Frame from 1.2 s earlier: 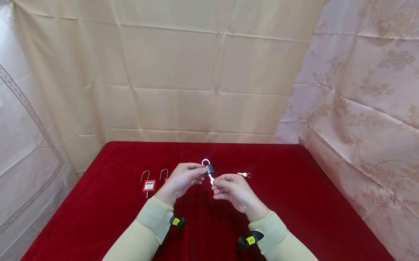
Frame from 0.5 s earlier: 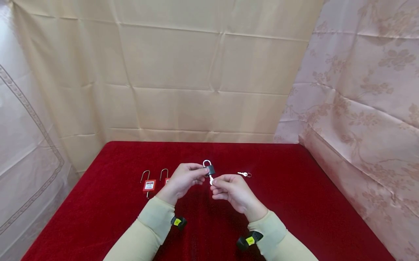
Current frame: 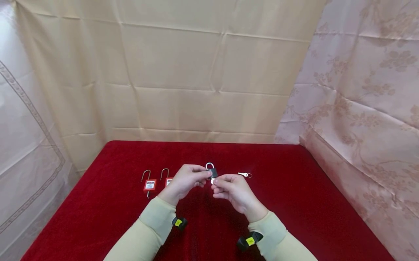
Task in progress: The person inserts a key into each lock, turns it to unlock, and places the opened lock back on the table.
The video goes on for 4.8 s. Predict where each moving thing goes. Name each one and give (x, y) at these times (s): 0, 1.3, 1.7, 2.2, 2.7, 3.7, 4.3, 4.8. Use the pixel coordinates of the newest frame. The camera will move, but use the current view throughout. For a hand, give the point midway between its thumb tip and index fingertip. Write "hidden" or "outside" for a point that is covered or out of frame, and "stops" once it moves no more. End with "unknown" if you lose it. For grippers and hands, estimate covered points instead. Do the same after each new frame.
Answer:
right hand: (213, 182) (231, 170) (226, 179) (219, 188) stops

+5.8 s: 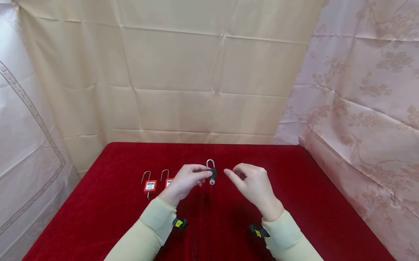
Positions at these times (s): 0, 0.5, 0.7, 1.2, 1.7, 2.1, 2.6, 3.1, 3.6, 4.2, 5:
black padlock: (213, 172) (215, 173) (216, 175) (221, 179) (225, 184) (225, 185) (225, 185) (225, 186) (226, 188) (228, 192) (229, 195)
small silver key: (212, 181) (215, 183) (216, 185) (220, 190) (223, 194) (223, 195) (222, 196) (222, 196) (223, 199) (225, 202) (226, 204)
left hand: (212, 173) (214, 175) (215, 176) (219, 181) (223, 185) (224, 186) (223, 186) (223, 187) (224, 190) (227, 193) (227, 196)
right hand: (229, 174) (238, 163) (239, 162) (237, 164) (232, 169) (228, 174) (228, 175) (228, 175) (228, 176) (226, 178) (224, 181)

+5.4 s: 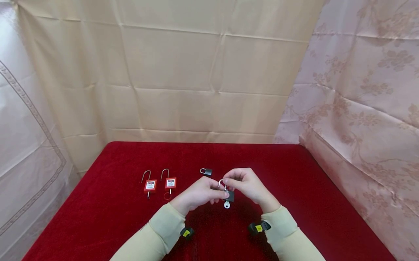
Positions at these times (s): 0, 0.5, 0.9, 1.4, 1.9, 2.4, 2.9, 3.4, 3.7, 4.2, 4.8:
black padlock: (230, 195) (230, 195) (227, 189) (217, 177) (207, 171) (197, 169) (193, 174) (193, 177) stops
small silver key: (227, 204) (227, 205) (225, 198) (216, 186) (207, 180) (195, 177) (192, 181) (194, 182) stops
left hand: (228, 196) (228, 196) (225, 190) (215, 178) (206, 173) (196, 171) (192, 176) (193, 178) (194, 177) (191, 179) (189, 179)
right hand: (224, 181) (224, 180) (229, 172) (234, 166) (229, 166) (215, 168) (206, 171) (201, 176) (201, 179) stops

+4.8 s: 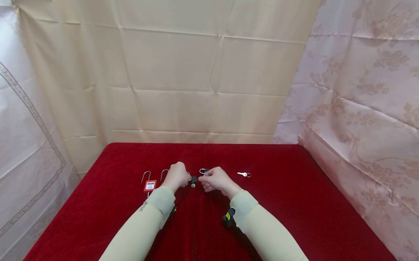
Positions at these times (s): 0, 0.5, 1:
left hand: (188, 179) (187, 164) (192, 152)
right hand: (200, 181) (204, 171) (216, 158)

